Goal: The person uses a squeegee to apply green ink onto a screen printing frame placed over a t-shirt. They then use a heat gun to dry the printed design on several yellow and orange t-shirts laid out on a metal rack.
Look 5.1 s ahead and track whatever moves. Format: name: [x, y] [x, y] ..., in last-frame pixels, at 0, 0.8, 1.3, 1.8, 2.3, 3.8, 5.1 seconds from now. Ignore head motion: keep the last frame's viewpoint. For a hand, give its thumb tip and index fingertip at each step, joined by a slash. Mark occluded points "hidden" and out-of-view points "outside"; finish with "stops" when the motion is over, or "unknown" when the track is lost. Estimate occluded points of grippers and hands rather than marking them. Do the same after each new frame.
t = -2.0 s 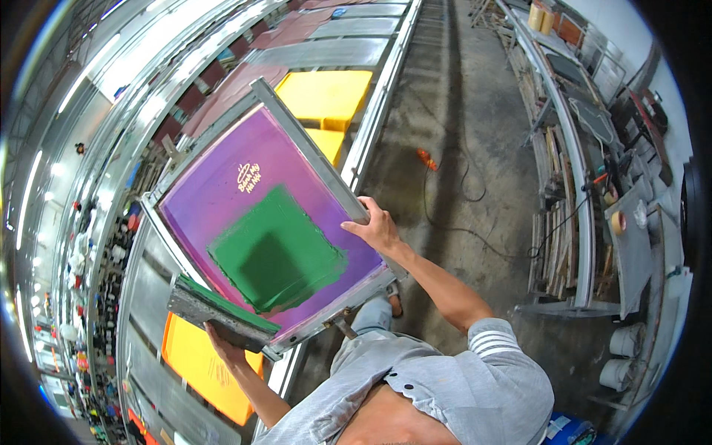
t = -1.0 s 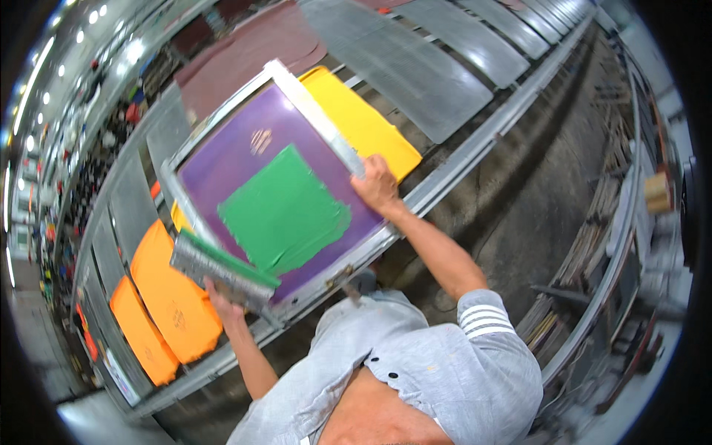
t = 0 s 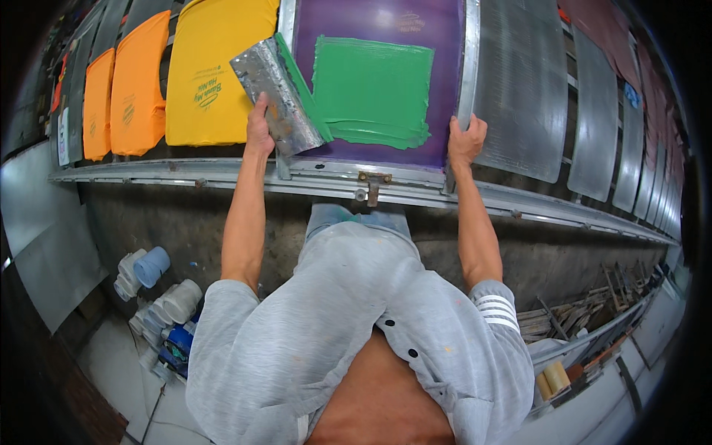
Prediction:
metal squeegee with green ink: [280, 96] [299, 100] [369, 153] [381, 64] [369, 128] [367, 111] [370, 106]
left hand: [262, 94]/[275, 90] [303, 105]/[301, 94] [367, 160]/[374, 149] [345, 67]/[349, 63] [332, 130]/[345, 120] [328, 109]/[342, 101] [360, 110]/[372, 97]
right hand: [454, 118]/[471, 113] [452, 114]/[472, 110] [461, 115]/[475, 111] [422, 73]/[420, 68] [410, 139]/[407, 133] [410, 121]/[408, 116] [458, 110]/[475, 102]

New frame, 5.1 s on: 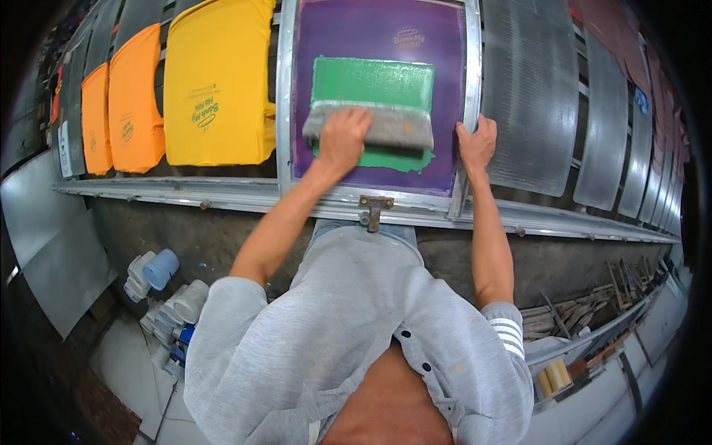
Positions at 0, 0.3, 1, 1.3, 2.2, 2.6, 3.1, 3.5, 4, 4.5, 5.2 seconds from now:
purple printing screen with metal frame: [378, 91] [374, 86] [225, 89] [224, 89] [214, 97] [214, 97] [214, 97] [214, 97] [214, 97] [214, 97] [229, 97]
metal squeegee with green ink: [368, 127] [363, 170] [223, 157] [219, 154] [215, 122] [225, 104] [222, 90] [221, 153] [227, 85] [222, 148] [221, 81]
left hand: [358, 131]/[369, 117] [351, 177]/[362, 159] [210, 165]/[220, 150] [206, 161]/[216, 148] [207, 126]/[214, 117] [199, 113]/[205, 103] [194, 101]/[204, 91] [195, 154]/[203, 143] [197, 92]/[207, 85] [201, 153]/[207, 143] [211, 88]/[224, 74]
right hand: [460, 124]/[478, 115] [464, 118]/[482, 109] [303, 108]/[321, 96] [298, 109]/[316, 95] [252, 118]/[252, 114] [258, 106]/[251, 100] [257, 93]/[254, 87] [253, 156]/[248, 150] [259, 91]/[254, 82] [243, 148]/[258, 128] [306, 114]/[325, 100]

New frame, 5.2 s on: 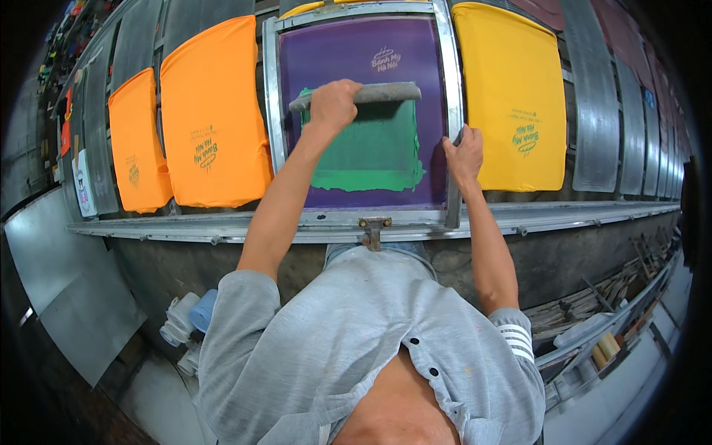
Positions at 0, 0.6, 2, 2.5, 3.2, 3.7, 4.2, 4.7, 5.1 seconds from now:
purple printing screen with metal frame: [363, 115] [343, 112] [236, 131] [214, 135] [214, 135] [214, 135] [214, 135] [214, 135] [228, 131]
metal squeegee with green ink: [358, 96] [338, 189] [223, 191] [219, 120] [219, 147] [221, 190] [220, 128] [221, 182] [217, 156]
left hand: [345, 102]/[361, 88] [332, 198]/[340, 178] [222, 195]/[225, 184] [202, 131]/[207, 124] [194, 155]/[198, 151] [199, 192]/[204, 183] [197, 139]/[203, 130] [209, 188]/[215, 176] [208, 161]/[218, 151]
right hand: [447, 138]/[465, 126] [433, 130]/[450, 118] [299, 133]/[316, 121] [249, 115]/[243, 109] [247, 143]/[247, 138] [249, 191]/[244, 184] [250, 130]/[246, 124] [253, 161]/[269, 141] [298, 148]/[312, 131]

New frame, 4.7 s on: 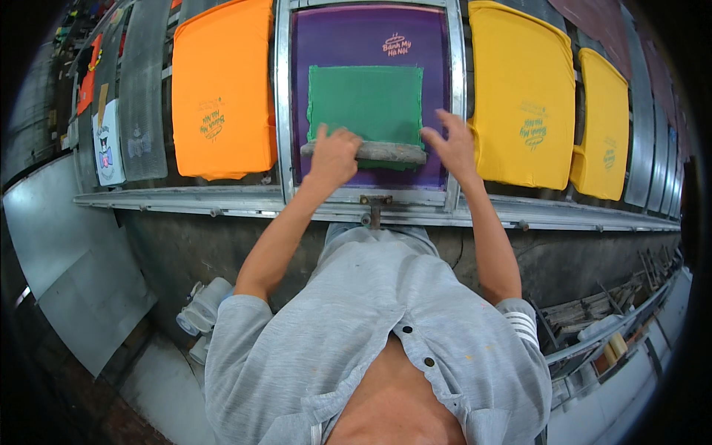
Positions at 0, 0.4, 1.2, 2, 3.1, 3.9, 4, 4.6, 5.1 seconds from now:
purple printing screen with metal frame: [369, 98] [372, 96] [381, 88] [222, 103] [207, 110] stops
metal squeegee with green ink: [364, 154] [362, 120] [361, 169] [216, 166] [207, 128] [210, 139] [207, 105] [207, 142] [211, 154]
left hand: [342, 159]/[355, 145] [351, 125]/[362, 116] [362, 174]/[370, 156] [228, 167]/[233, 159] [219, 131]/[227, 122] [201, 143]/[209, 135] [200, 114]/[209, 106] [198, 146]/[206, 137] [204, 157]/[208, 148]
right hand: [423, 137]/[438, 119] [453, 133]/[471, 120] [463, 128]/[480, 115] [311, 120]/[325, 104] [254, 121]/[254, 115] [253, 136]/[252, 133] [253, 103]/[253, 101] [250, 140]/[249, 137] [250, 154]/[248, 152]

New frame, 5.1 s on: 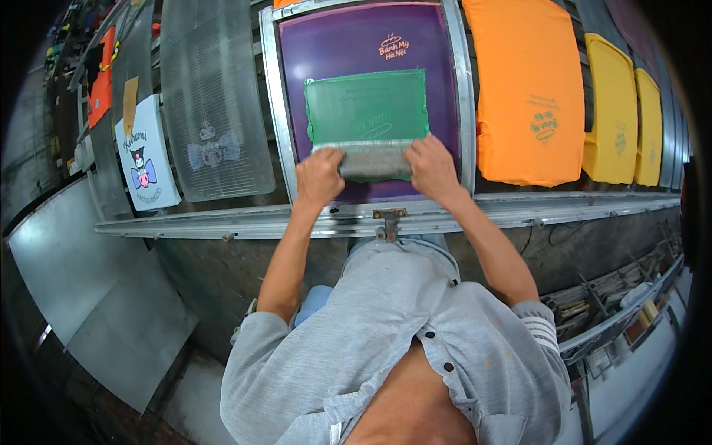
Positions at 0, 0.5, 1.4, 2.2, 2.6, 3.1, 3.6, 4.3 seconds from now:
purple printing screen with metal frame: [367, 102] [371, 97] [373, 103] [235, 147] [214, 155] [213, 171] stops
metal squeegee with green ink: [373, 160] [368, 173] [367, 191] [241, 213] [222, 207] [221, 213] [230, 248] hidden
left hand: [334, 163]/[341, 152] [353, 174]/[364, 161] [351, 191]/[361, 173] [238, 217]/[239, 196] [214, 220]/[213, 199] [213, 226]/[210, 206] [279, 208]/[272, 187] [577, 225]/[581, 225]
right hand: [415, 159]/[413, 157] [452, 137]/[473, 122] [451, 123]/[468, 109] [319, 139]/[329, 130] [268, 150]/[282, 134] [318, 184]/[326, 170] [448, 237]/[448, 230] [500, 261]/[498, 260]

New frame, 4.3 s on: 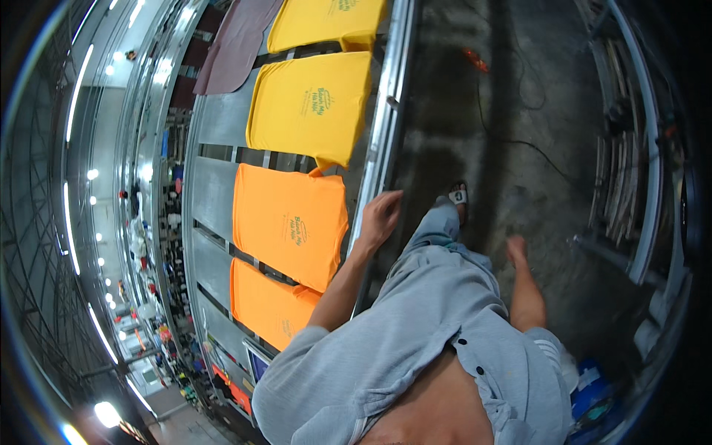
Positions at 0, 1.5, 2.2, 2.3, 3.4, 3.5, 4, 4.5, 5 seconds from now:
left hand: [395, 204]/[398, 195] [385, 4]/[367, 9] [392, 5]/[378, 6] [392, 5]/[378, 6] [364, 17]/[345, 20] [360, 18]/[339, 23] [362, 14]/[341, 23] [372, 19]/[353, 29] [362, 16]/[345, 28]
right hand: [505, 237]/[505, 237] [642, 126]/[645, 132] [675, 168]/[679, 182] [674, 172]/[677, 184] outside outside outside outside outside

